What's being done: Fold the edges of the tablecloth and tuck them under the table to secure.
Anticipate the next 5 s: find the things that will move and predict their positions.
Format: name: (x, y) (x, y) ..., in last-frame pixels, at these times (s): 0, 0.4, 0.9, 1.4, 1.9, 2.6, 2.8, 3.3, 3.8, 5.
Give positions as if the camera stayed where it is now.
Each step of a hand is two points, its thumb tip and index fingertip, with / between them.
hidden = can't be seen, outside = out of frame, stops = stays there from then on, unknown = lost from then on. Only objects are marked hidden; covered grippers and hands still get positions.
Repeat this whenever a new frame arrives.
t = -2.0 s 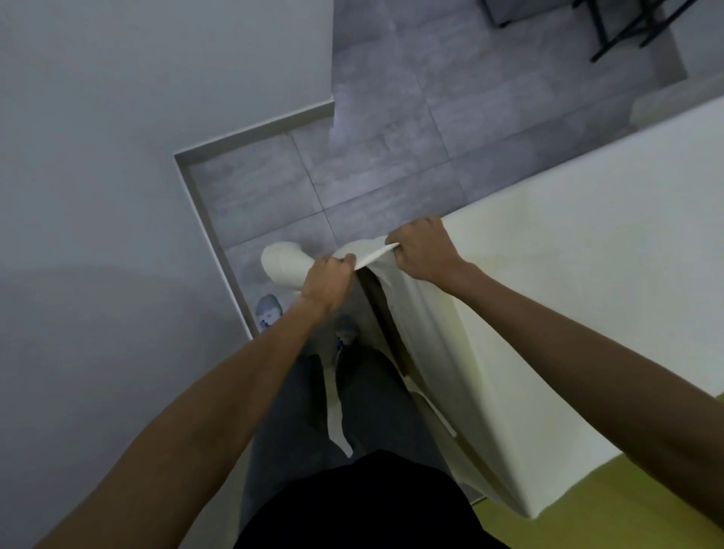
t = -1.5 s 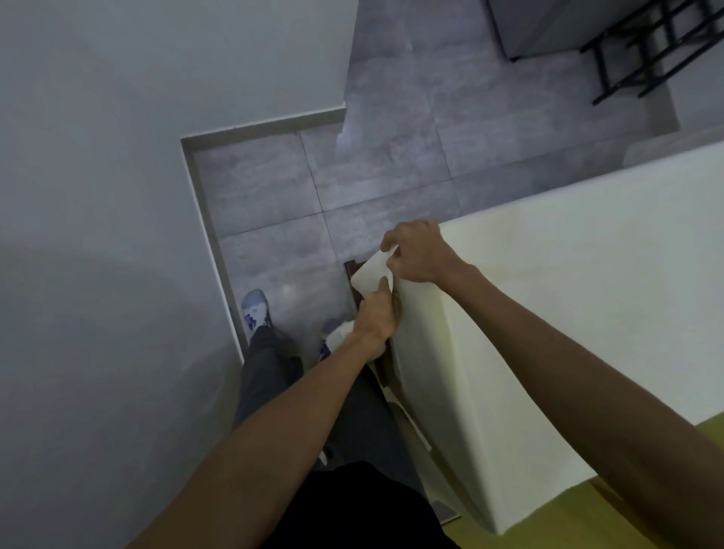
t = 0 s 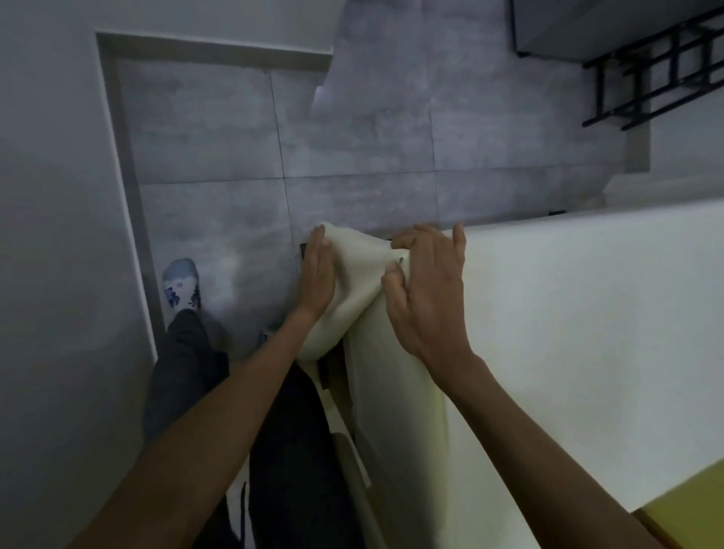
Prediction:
white tablecloth: (566, 353) (570, 345) (604, 353) (723, 388) outside outside outside outside (694, 351) outside
left hand: (326, 237)/(327, 235) (380, 255)/(390, 220) (376, 209)/(393, 202) (437, 264)/(431, 220) (463, 307)/(496, 278) (493, 249)/(513, 251) (532, 248)/(542, 260) (555, 245)/(558, 266) (629, 272)/(627, 304) outside
right hand: (397, 265)/(396, 252) (391, 258)/(393, 249) (396, 262)/(405, 233) (442, 319)/(484, 285) (537, 434)/(558, 438) (511, 306)/(502, 358) (518, 297)/(499, 350) (546, 279)/(525, 333) (616, 284)/(587, 319) outside/(718, 334)

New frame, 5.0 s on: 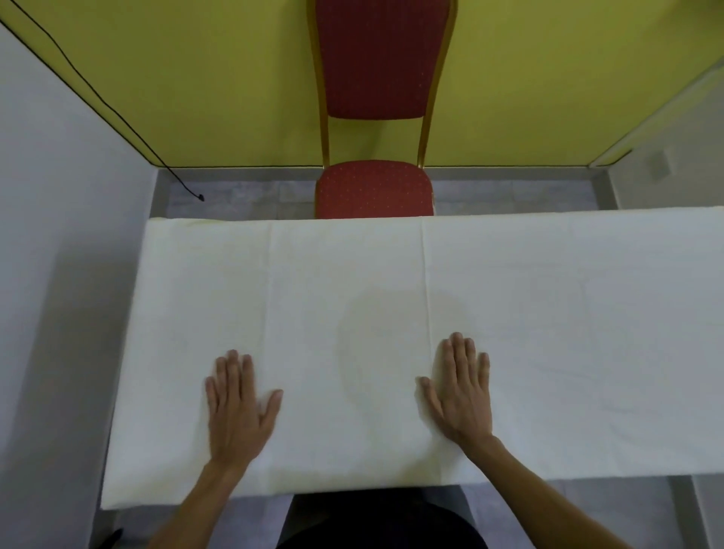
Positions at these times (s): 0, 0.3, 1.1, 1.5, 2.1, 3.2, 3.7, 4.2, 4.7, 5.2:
white tablecloth: (424, 340) (422, 344) (431, 338) (394, 335) (340, 343) (341, 374) (317, 383) (256, 395) (231, 395) (218, 397)
left hand: (276, 393)/(245, 363) (395, 308)/(388, 281) (305, 241)/(279, 221) (325, 262)/(314, 231) (216, 298)/(197, 271) (215, 466)/(200, 422) (135, 507)/(103, 464) (121, 494)/(129, 481) (128, 498)/(139, 490) (131, 521)/(128, 525)
right hand: (426, 379)/(450, 344) (418, 287)/(430, 265) (500, 232)/(519, 210) (377, 263)/(388, 234) (364, 262)/(381, 230) (254, 440)/(278, 395) (242, 450)/(272, 398) (119, 511)/(102, 482) (111, 501)/(116, 485) (112, 505)/(103, 469)

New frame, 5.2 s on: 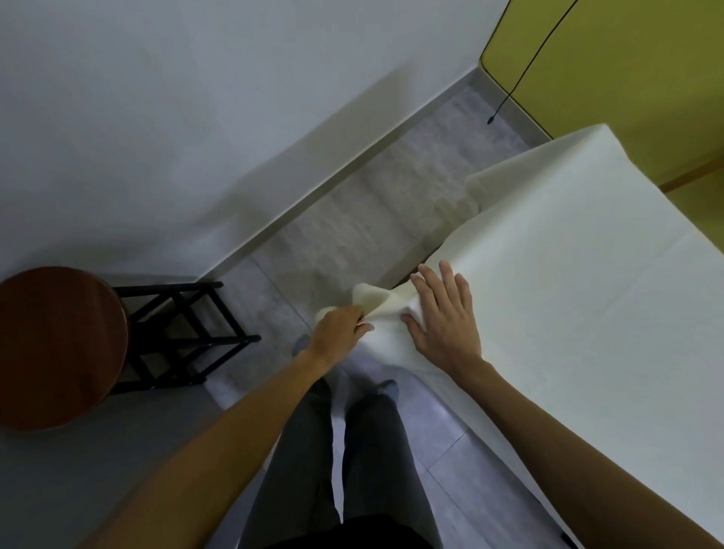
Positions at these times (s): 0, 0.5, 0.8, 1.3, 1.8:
left hand: (372, 323)/(360, 321) (366, 336)/(354, 336) (357, 340)/(352, 335) (345, 332)/(341, 326) (346, 333)/(332, 341)

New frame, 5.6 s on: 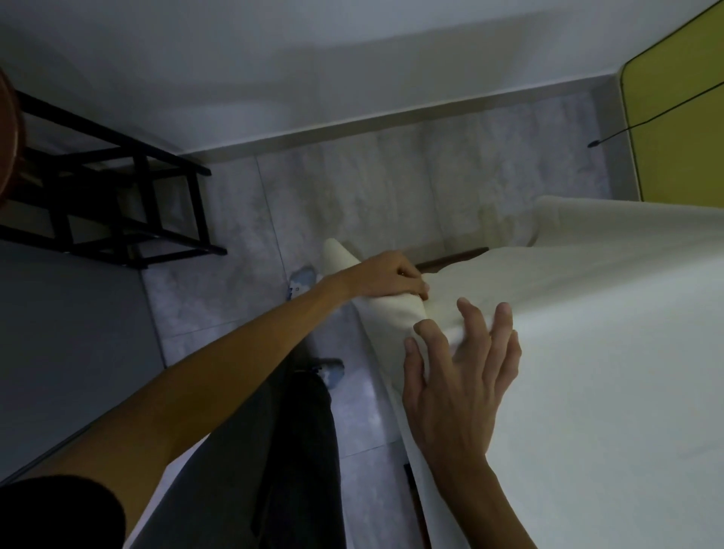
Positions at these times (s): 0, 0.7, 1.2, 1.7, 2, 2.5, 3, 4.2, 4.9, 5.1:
white tablecloth: (588, 391) (578, 403) (571, 395) (592, 406) (671, 452) outside outside outside outside outside
right hand: (415, 336)/(424, 325) (417, 338)/(425, 322) (417, 337)/(429, 323) (416, 338)/(427, 325) (418, 340)/(427, 323) (520, 368)/(532, 323) (624, 289)/(653, 291) (638, 335)/(631, 405) (711, 421)/(697, 470) (618, 465)/(585, 518)

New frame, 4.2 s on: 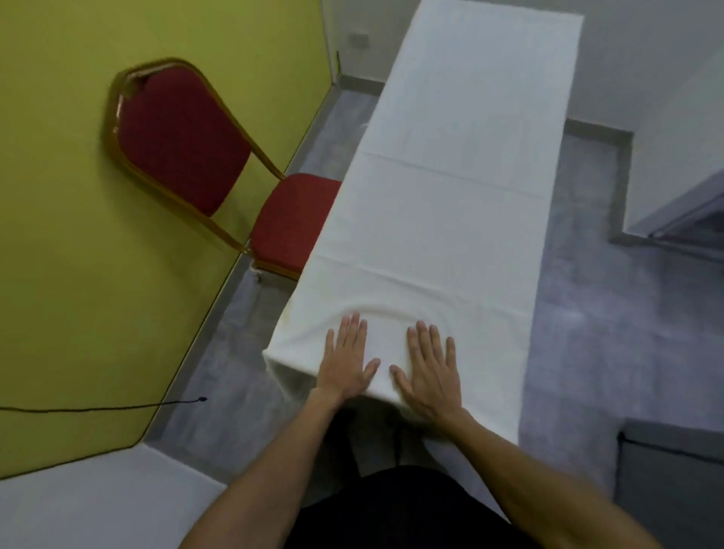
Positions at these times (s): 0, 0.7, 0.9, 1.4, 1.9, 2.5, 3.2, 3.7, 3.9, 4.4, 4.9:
white tablecloth: (441, 215) (427, 217) (426, 228) (431, 229) (414, 230) (373, 270) (352, 296) (354, 290) (358, 289) (372, 285) (369, 283)
left hand: (377, 359)/(360, 323) (373, 298)/(380, 272) (352, 288)/(354, 258) (388, 278)/(385, 250) (309, 307)/(285, 285) (283, 369)/(280, 351) (281, 365)/(284, 351) (269, 386)/(269, 380) (262, 395)/(260, 398) (236, 407)/(240, 404) (244, 418)/(243, 425)
right hand: (396, 367)/(416, 331) (379, 295)/(398, 275) (439, 309)/(467, 292) (410, 285)/(433, 266) (329, 304)/(343, 271) (270, 375)/(267, 347) (278, 363)/(269, 345) (269, 367)/(268, 346) (269, 371)/(267, 346) (271, 366)/(269, 348) (273, 363)/(271, 346)

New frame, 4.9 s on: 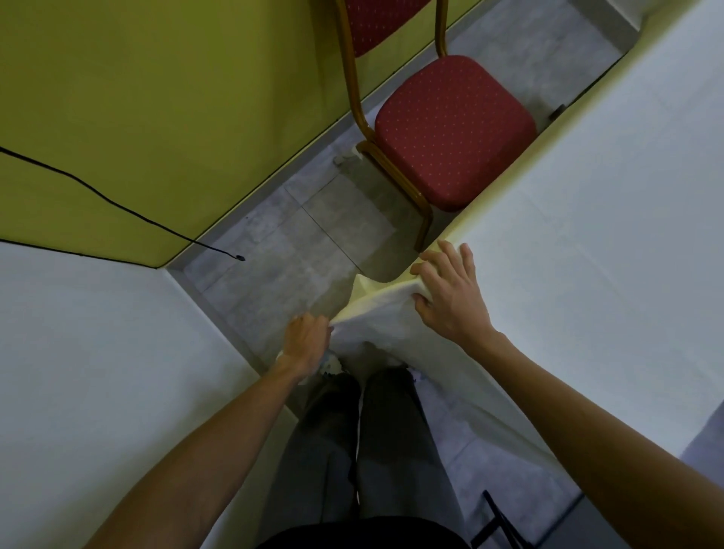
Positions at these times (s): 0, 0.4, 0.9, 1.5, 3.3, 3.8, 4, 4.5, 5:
white tablecloth: (600, 266) (582, 271) (576, 296) (572, 306) (543, 309) (546, 309) (555, 301) (588, 310) (715, 268)
left hand: (333, 324)/(325, 330) (341, 344)/(335, 337) (337, 371)/(330, 373) (453, 382)/(440, 378) unknown
right hand: (413, 293)/(417, 271) (413, 292)/(415, 271) (413, 291)/(416, 273) (406, 299)/(416, 271) (417, 291)/(416, 273) (416, 291)/(417, 271) (417, 289)/(416, 270) (412, 296)/(416, 272) (499, 307)/(511, 274)

